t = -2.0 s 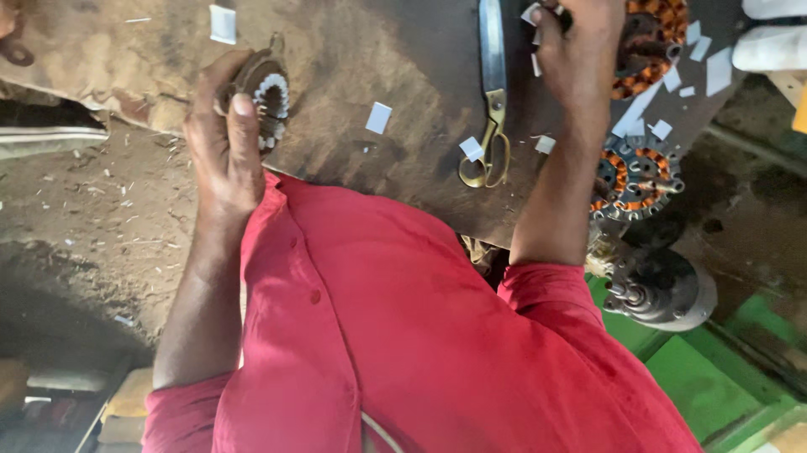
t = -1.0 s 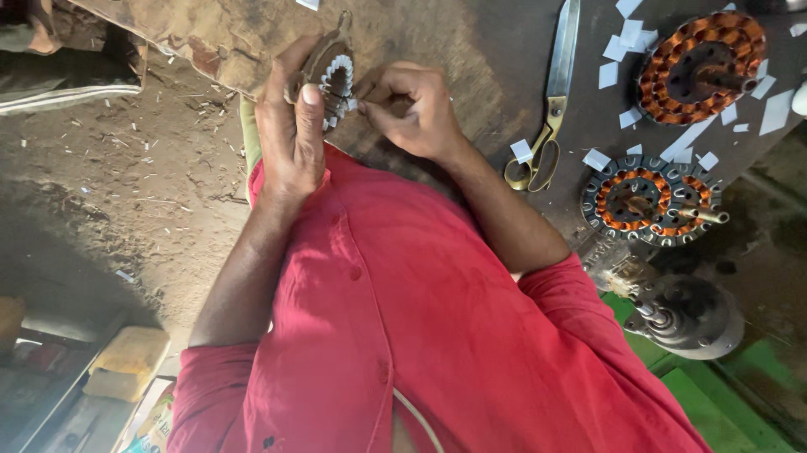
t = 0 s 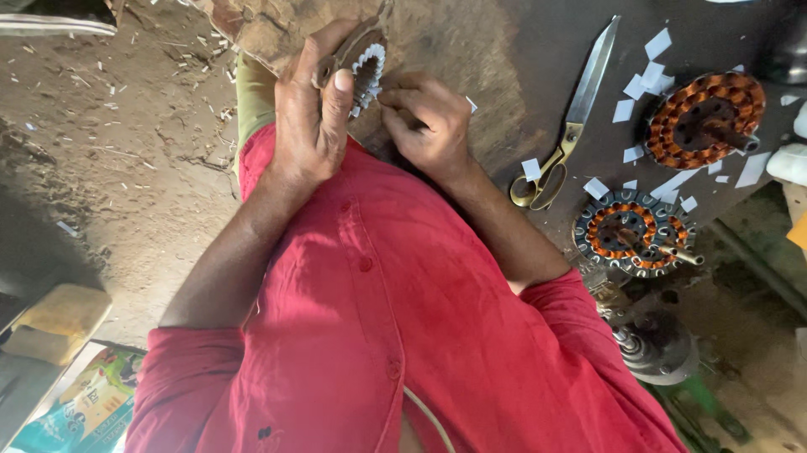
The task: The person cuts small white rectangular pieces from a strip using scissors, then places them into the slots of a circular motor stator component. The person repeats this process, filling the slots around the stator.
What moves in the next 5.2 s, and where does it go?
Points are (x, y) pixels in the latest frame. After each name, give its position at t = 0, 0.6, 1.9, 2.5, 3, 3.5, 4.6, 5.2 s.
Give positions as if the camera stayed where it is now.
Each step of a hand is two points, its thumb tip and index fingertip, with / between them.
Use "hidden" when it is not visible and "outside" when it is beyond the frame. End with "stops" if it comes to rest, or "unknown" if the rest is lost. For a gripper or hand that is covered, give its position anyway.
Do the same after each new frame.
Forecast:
round metal stator with white slot liners: (362, 69) (366, 69) (402, 109) (407, 108) (402, 95) (364, 52) (345, 64) (350, 73)
left hand: (347, 74)/(347, 27) (357, 76)/(352, 29) (366, 97)/(367, 47) (371, 108)/(368, 39) (366, 117)/(359, 34) (369, 68)/outside (323, 53)/(338, 11) (341, 66)/(343, 15)
right hand: (384, 104)/(384, 95) (379, 95)/(396, 66) (421, 112)/(449, 85) (426, 114)/(455, 88) (407, 107)/(451, 64) (393, 77)/(404, 12) (366, 101)/(368, 89) (376, 91)/(389, 78)

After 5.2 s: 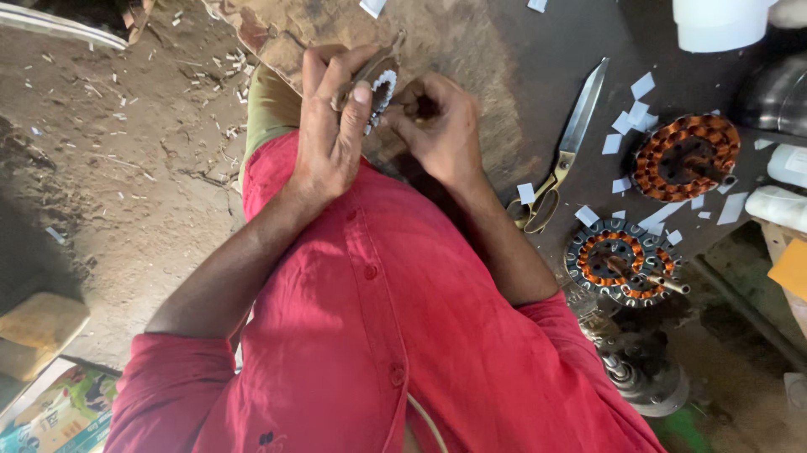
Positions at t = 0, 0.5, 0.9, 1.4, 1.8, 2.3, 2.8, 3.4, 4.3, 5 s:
round metal stator with white slot liners: (376, 94) (450, 77) (447, 93) (443, 104) (439, 101) (375, 98) (375, 114) (384, 135) (441, 118) (439, 100)
small white insulation paper piece: hidden hidden hidden (394, 84) (376, 5) (405, 0) stops
small white insulation paper piece: (586, 215) (586, 215) (586, 215) (586, 215) (586, 215) (586, 215) (586, 215) (586, 215) (586, 215) (587, 188)
left hand: (369, 87)/(373, 43) (405, 113)/(422, 64) (408, 102)/(410, 85) (364, 72)/(380, 60) (388, 31)/outside (339, 87)/(364, 56) (342, 123)/(357, 79) (357, 167)/(369, 110) (441, 139)/(433, 91) (444, 109)/(419, 65)
right hand: (392, 113)/(405, 103) (460, 113)/(450, 78) (469, 111)/(448, 91) (458, 123)/(445, 105) (434, 124)/(431, 102) (396, 140)/(410, 131) (378, 141)/(406, 141) (383, 153)/(411, 150) (510, 146)/(528, 141) (588, 225)/(595, 212)

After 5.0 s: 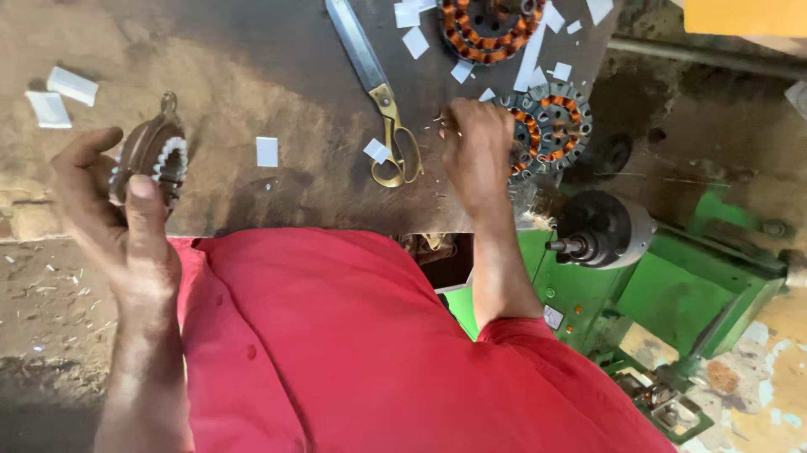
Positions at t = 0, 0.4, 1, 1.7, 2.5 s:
round metal stator with white slot liners: (154, 164) (147, 155) (122, 179) (109, 190) (122, 196)
small white insulation paper piece: (415, 102) (391, 88) (340, 163) (173, 190) (181, 197)
left hand: (143, 182)/(113, 142) (134, 182)/(109, 129) (65, 207)/(75, 132) (77, 226)/(68, 160) (99, 226)/(83, 175)
right hand: (455, 127)/(450, 111) (404, 99)/(390, 62) (342, 163)/(343, 147) (189, 194)/(188, 190) (195, 200)/(188, 190)

